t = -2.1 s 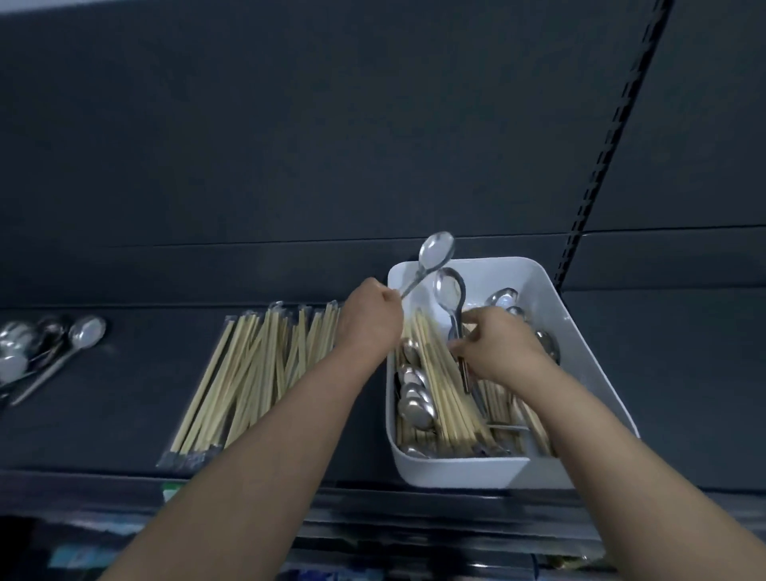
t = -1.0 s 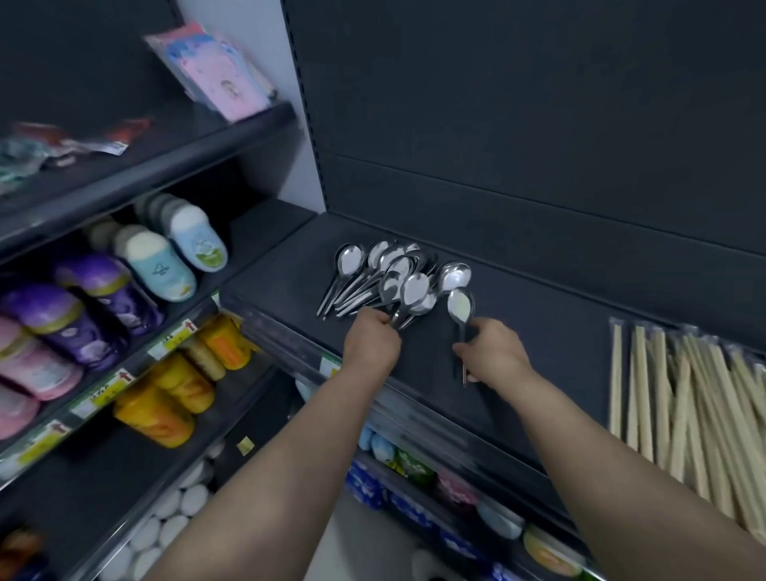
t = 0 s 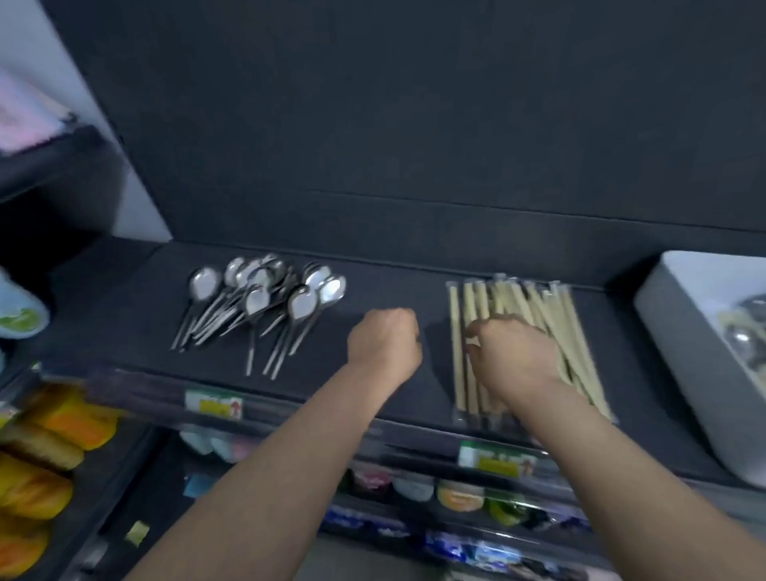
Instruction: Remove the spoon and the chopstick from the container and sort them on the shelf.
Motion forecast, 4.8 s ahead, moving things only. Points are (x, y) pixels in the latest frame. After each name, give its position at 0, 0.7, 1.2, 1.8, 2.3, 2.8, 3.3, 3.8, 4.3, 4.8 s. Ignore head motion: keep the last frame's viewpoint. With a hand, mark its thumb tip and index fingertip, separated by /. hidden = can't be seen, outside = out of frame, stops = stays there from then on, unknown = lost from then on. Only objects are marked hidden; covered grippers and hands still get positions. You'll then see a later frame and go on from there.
wrapped wooden chopsticks: hidden hidden hidden outside (764, 350) outside outside (588, 311) (474, 352) hidden
wrapped wooden chopsticks: hidden hidden hidden outside outside outside outside (650, 303) (534, 347) hidden
left hand: (409, 337)/(411, 331) outside (749, 339)/(746, 325) (759, 340)/outside (752, 356)/(759, 360) outside outside (590, 307)/(600, 332) (484, 346)/(474, 362) (601, 314)/(610, 309)
right hand: (471, 336)/(466, 329) outside outside outside outside outside outside (654, 336)/(637, 311) (531, 357)/(536, 338) (711, 330)/(676, 317)

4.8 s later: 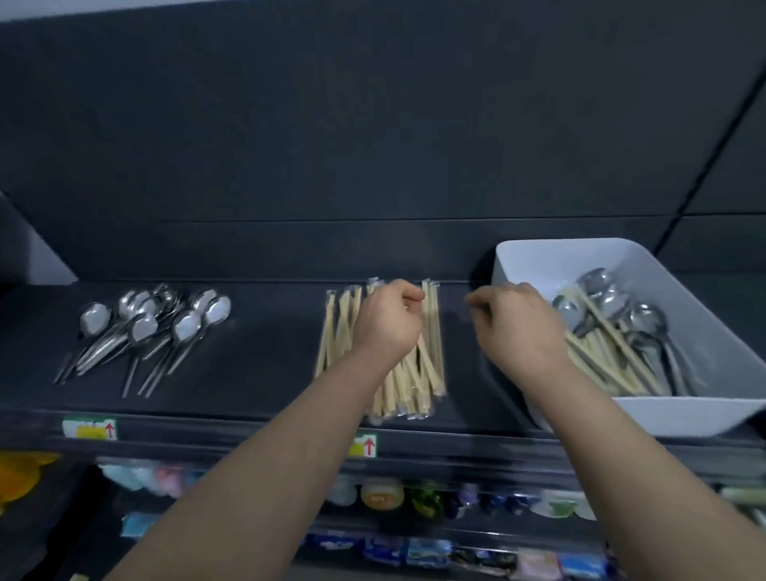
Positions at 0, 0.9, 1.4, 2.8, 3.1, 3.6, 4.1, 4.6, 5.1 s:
wrapped wooden chopsticks: hidden (571, 347) (579, 335) (370, 318) (355, 340) hidden hidden hidden hidden
wrapped wooden chopsticks: hidden (610, 320) (622, 338) (414, 320) (406, 344) hidden hidden hidden hidden
left hand: (413, 301)/(423, 296) (570, 340)/(569, 345) (582, 332)/(574, 334) (375, 328)/(366, 333) (360, 328)/(356, 318) (496, 295)/(507, 291) (545, 292)/(548, 286) (561, 316)/(558, 319) (587, 349)/(574, 337)
right hand: (483, 303)/(466, 296) (631, 343)/(619, 337) (641, 352)/(632, 347) (417, 332)/(421, 321) (412, 325)/(412, 322) (572, 321)/(554, 314) (590, 363)/(589, 355) (644, 335)/(646, 341) (657, 327)/(648, 318)

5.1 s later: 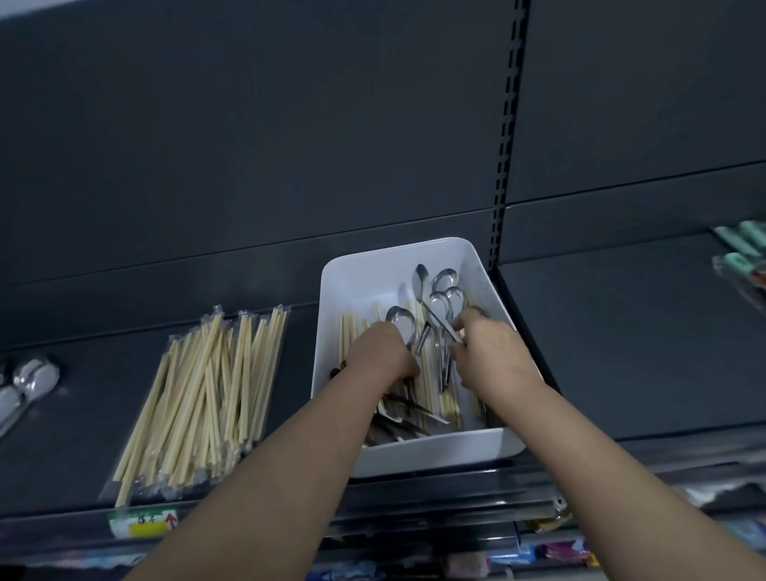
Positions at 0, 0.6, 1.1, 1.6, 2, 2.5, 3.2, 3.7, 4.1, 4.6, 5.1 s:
bunch of metal spoons: (406, 347) (372, 314) (406, 341) (424, 332) (425, 322) (396, 304) (3, 414) outside outside hidden hidden
metal spoon: (445, 323) (435, 305) (464, 302) (467, 299) (468, 298) (438, 271) (50, 401) outside outside hidden hidden
left hand: (414, 368)/(397, 358) (371, 329)/(377, 337) (404, 357)/(398, 351) (424, 349)/(417, 354) (430, 348)/(414, 337) (395, 316)/(396, 331) outside/(11, 446) outside outside (151, 358)/(172, 353) (351, 315)/(364, 309)
right hand: (462, 341)/(456, 331) (450, 310)/(434, 310) (480, 315)/(471, 295) (486, 313)/(471, 284) (491, 316)/(470, 280) (451, 289)/(434, 271) (53, 431)/(40, 419) outside/(3, 430) (8, 430)/(15, 424) (198, 371)/(204, 365) (409, 381)/(406, 370)

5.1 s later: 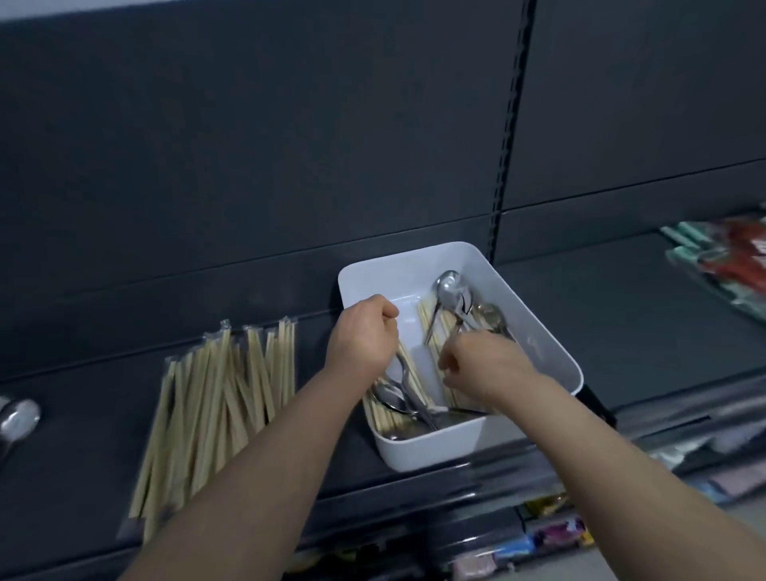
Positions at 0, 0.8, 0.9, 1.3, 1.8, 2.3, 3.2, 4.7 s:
metal spoon: (413, 405) (431, 393) (436, 395) (412, 334) (388, 317) (97, 442) outside hidden
bunch of metal spoons: hidden (467, 327) (468, 325) (454, 355) (443, 302) (166, 384) outside hidden
left hand: (385, 315)/(393, 309) (411, 360)/(396, 355) (432, 375)/(406, 366) (405, 331)/(383, 320) (373, 303)/(361, 293) (88, 422)/(91, 427) outside (296, 413)/(313, 403)
right hand: (446, 372)/(439, 363) (466, 338)/(490, 342) (467, 337)/(487, 342) (466, 372)/(471, 360) (445, 330)/(455, 328) (173, 418)/(179, 419) outside (362, 431)/(356, 411)

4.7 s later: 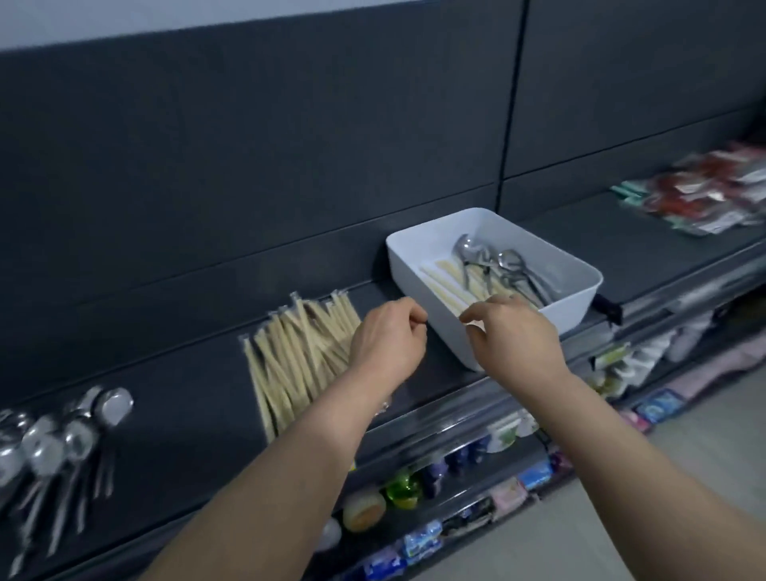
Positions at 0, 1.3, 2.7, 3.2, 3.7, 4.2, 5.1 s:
bunch of metal spoons: hidden (474, 257) (425, 219) (239, 377) (43, 483) (56, 456) hidden
metal spoon: hidden (498, 259) (456, 225) (289, 343) (116, 440) (99, 444) hidden
left hand: (418, 320)/(426, 314) (475, 266)/(466, 269) (429, 232)/(439, 239) (248, 387)/(260, 403) (63, 492)/(52, 519) (64, 447)/(53, 441) (481, 258)/(484, 262)
right hand: (474, 320)/(460, 314) (521, 253)/(509, 253) (469, 229)/(449, 212) (308, 342)/(279, 330) (144, 439)/(123, 439) (134, 432)/(127, 424) (535, 250)/(514, 248)

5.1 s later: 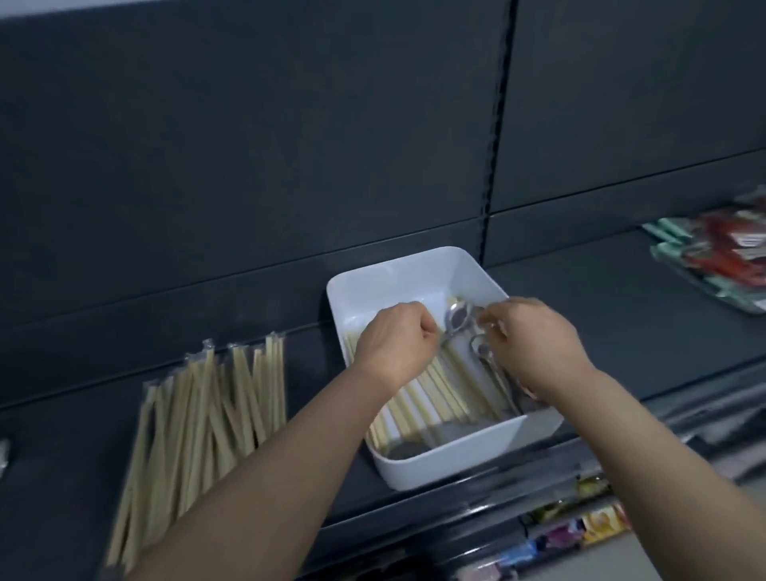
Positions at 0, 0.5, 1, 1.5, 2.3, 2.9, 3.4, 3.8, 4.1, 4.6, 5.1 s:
bunch of metal spoons: hidden hidden (421, 346) (417, 321) (412, 357) (439, 316) (445, 326) (427, 303) (351, 280) outside outside
bunch of metal spoons: hidden hidden (475, 360) (473, 354) (470, 321) (487, 294) (484, 292) (481, 289) (399, 264) (19, 441) outside
left hand: (425, 331)/(431, 335) (519, 361)/(486, 363) (420, 328)/(412, 341) (412, 316)/(416, 317) (418, 374)/(398, 366) (426, 320)/(420, 319) (454, 343)/(429, 339) (419, 319)/(418, 332) (342, 293)/(342, 311) outside outside
right hand: (501, 328)/(476, 318) (524, 317)/(499, 308) (488, 333)/(470, 333) (476, 366)/(483, 361) (475, 326)/(479, 330) (520, 312)/(501, 298) (518, 313)/(495, 295) (515, 306)/(488, 283) (429, 278)/(400, 245) (62, 449)/(33, 409) outside

